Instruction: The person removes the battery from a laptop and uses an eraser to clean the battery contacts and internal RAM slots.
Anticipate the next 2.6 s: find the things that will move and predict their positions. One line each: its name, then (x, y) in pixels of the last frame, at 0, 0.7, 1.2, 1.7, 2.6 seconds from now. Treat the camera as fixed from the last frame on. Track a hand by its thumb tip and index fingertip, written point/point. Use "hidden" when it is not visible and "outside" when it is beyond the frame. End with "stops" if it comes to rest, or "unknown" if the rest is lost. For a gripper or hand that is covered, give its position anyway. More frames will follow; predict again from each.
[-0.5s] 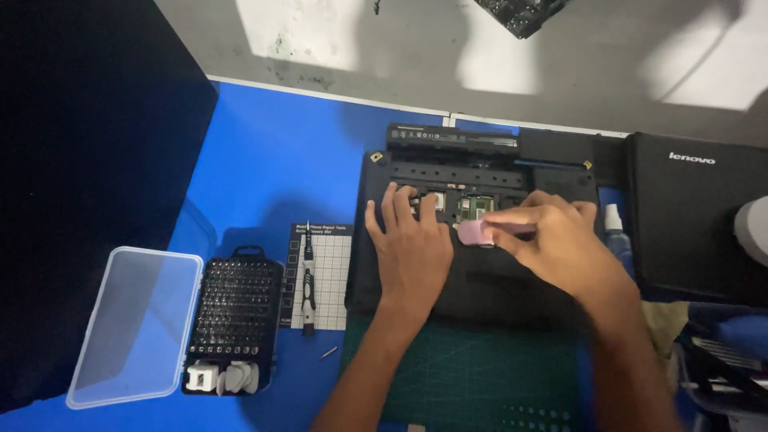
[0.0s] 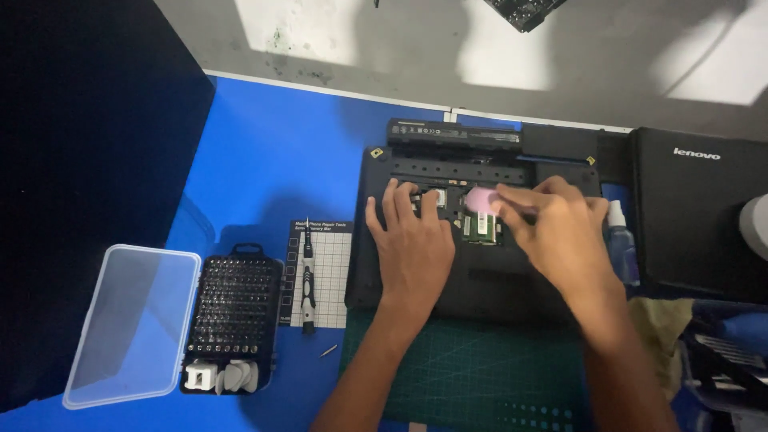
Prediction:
small pink cleaning brush: (486, 202) (495, 228) (492, 224) (495, 215) (499, 233)
right hand: (492, 207)/(509, 206) (509, 231)/(505, 217) (506, 227)/(503, 215) (509, 221)/(508, 209) (513, 237)/(508, 227)

